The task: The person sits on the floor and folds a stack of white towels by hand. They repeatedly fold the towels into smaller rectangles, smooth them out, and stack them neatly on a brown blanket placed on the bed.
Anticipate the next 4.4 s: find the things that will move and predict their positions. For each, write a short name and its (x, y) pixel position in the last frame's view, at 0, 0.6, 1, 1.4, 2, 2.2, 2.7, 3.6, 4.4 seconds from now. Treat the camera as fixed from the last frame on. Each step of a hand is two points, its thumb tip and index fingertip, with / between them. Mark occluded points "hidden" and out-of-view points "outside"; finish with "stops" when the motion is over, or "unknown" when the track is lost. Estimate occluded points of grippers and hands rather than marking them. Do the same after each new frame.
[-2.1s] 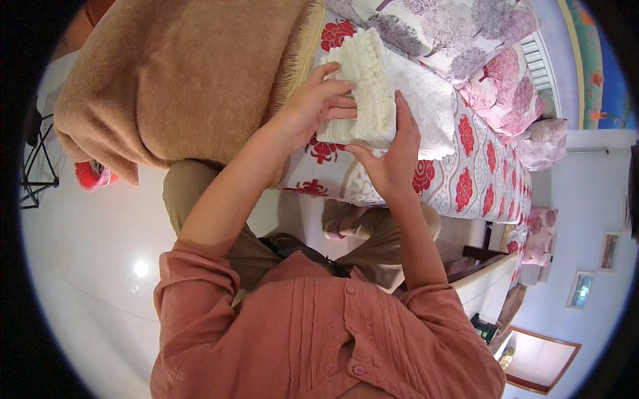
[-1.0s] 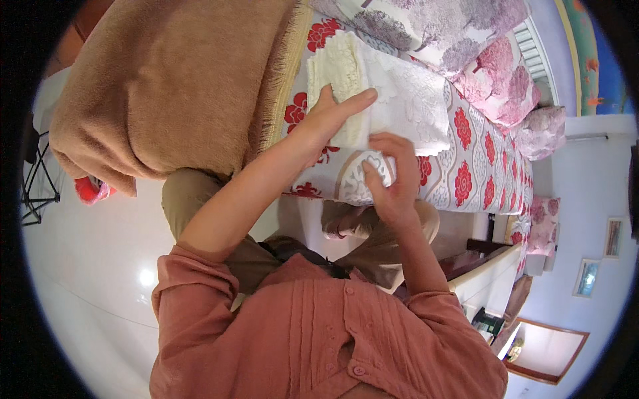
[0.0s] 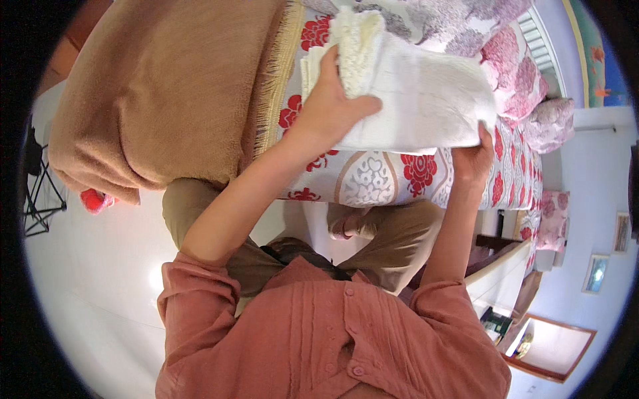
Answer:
stack of folded white towels: (417, 95) (397, 102) (396, 100) (399, 101) (390, 97) (391, 100) (391, 106) (385, 110) (383, 108)
left hand: (382, 103)/(342, 50) (369, 113)/(334, 72) (369, 100)/(329, 78) (377, 111)/(346, 91) (376, 110)/(337, 74) (366, 96)/(329, 79) (358, 116)/(325, 73) (350, 103)/(309, 74) (343, 93)/(315, 74)
right hand: (479, 124)/(474, 109) (449, 142)/(445, 134) (447, 142)/(443, 135) (454, 155)/(447, 151) (417, 141)/(390, 132) (421, 145)/(394, 133) (456, 150)/(427, 134) (454, 104)/(434, 101) (460, 123)/(444, 118)

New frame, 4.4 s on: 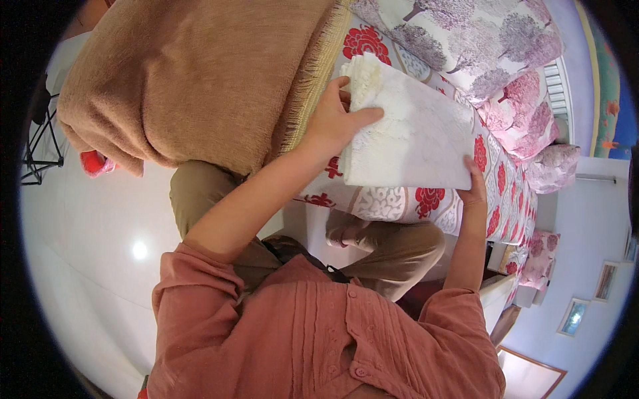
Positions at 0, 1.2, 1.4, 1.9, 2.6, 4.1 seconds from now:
stack of folded white towels: (411, 130) (439, 160) (448, 172) (496, 178) (478, 184) (478, 184)
stack of folded white towels: (354, 80) (354, 80) (354, 80) (354, 80) (425, 138) (389, 117)
left hand: (380, 108)/(352, 82) (369, 155)/(383, 171) (411, 173)/(401, 165) (482, 180)/(468, 153) (358, 144)/(360, 137) (348, 110)/(343, 92)
right hand: (474, 155)/(459, 147) (492, 185)/(485, 179) (496, 198)/(490, 191) (514, 213)/(509, 208) (438, 183)/(446, 167) (382, 76)/(374, 56)

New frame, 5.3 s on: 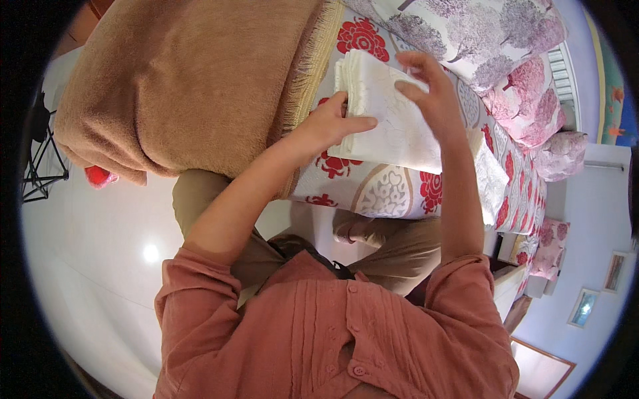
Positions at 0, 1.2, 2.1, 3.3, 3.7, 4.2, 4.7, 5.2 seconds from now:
stack of folded white towels: (391, 115) (396, 120) (395, 116) (399, 121) (414, 130) (420, 131) stops
left hand: (376, 119)/(365, 101) (357, 134)/(350, 133) (362, 114)/(357, 99) (336, 107)/(313, 87) (373, 125)/(373, 89) (382, 107)/(382, 77) (381, 105)/(384, 79) (383, 126)/(391, 101)
right hand: (399, 88)/(400, 71) (419, 152)/(399, 138) (453, 159)/(441, 146) (456, 162)/(456, 156) (438, 168)/(447, 155) (412, 118)/(425, 98) (403, 118)/(411, 98) (399, 136)/(408, 111)

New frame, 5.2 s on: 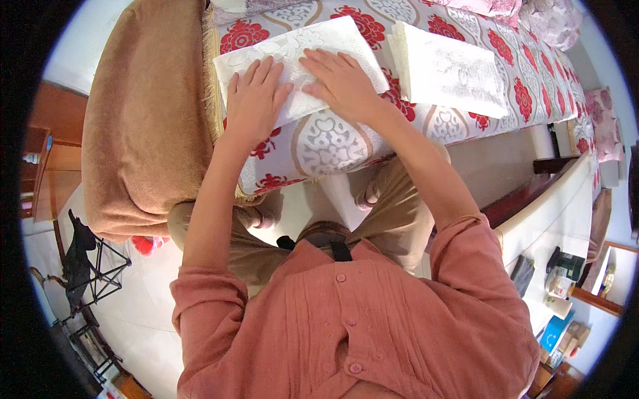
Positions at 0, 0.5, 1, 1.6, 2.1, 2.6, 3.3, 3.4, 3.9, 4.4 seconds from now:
left hand: (286, 89)/(282, 65) (280, 117)/(287, 83) (265, 113)/(281, 80) (305, 107)/(312, 68) (312, 92)/(306, 67) (328, 85)/(319, 57) (357, 85)/(357, 67) (348, 71)/(345, 55) (355, 83)/(351, 65) (278, 72)/(271, 52)
right hand: (308, 86)/(303, 60) (342, 95)/(327, 72) (360, 84)/(347, 67) (365, 73)/(352, 57) (389, 55)/(366, 63) (391, 52)/(365, 56) (389, 54)/(364, 56) (387, 55)/(362, 57) (374, 59)/(361, 59) (363, 68)/(374, 43)

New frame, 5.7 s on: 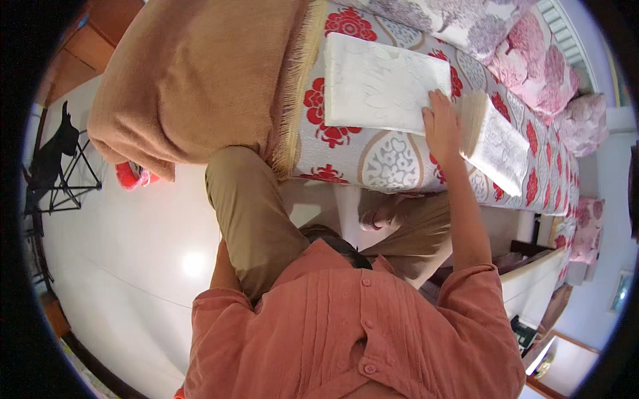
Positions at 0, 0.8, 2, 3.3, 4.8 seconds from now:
stack of folded white towels: (385, 85) (387, 84) (379, 93) (385, 95) (355, 74)
left hand: (241, 209)/(243, 210) (247, 219)/(252, 219) (243, 218)/(249, 216) (338, 61)/(327, 58) (358, 98)/(327, 78)
right hand: (426, 108)/(432, 92) (345, 52)/(353, 38) (356, 39)/(357, 51) (370, 26)/(367, 45) (357, 70)/(355, 46)

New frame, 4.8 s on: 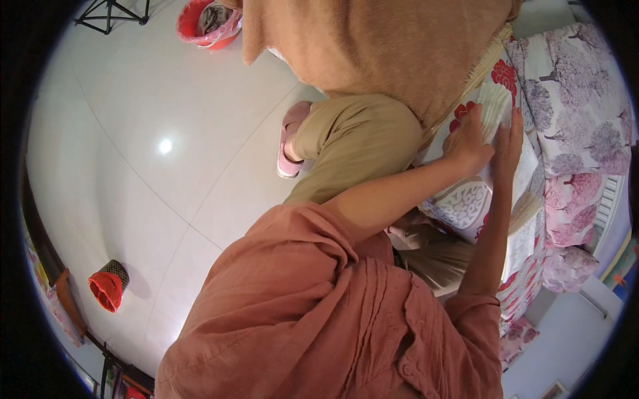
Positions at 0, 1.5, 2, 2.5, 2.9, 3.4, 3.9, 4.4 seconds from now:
stack of folded white towels: (521, 231) (521, 231) (521, 231) (521, 231) (516, 244) (511, 233) stops
stack of folded white towels: (493, 125) (495, 145) (501, 154) stops
left hand: (486, 145)/(474, 107) (468, 129)/(467, 105) (497, 145)/(508, 130) (493, 133)/(503, 117) (515, 230)/(520, 209) (518, 217)/(506, 203) (524, 225)/(512, 212) (520, 219)/(512, 210)
right hand: (498, 124)/(507, 106) (505, 182)/(514, 174) (500, 157)/(513, 148) (506, 205)/(514, 196) (512, 238)/(521, 235) (509, 240)/(516, 233) (508, 265)/(502, 260) (506, 265)/(501, 260)

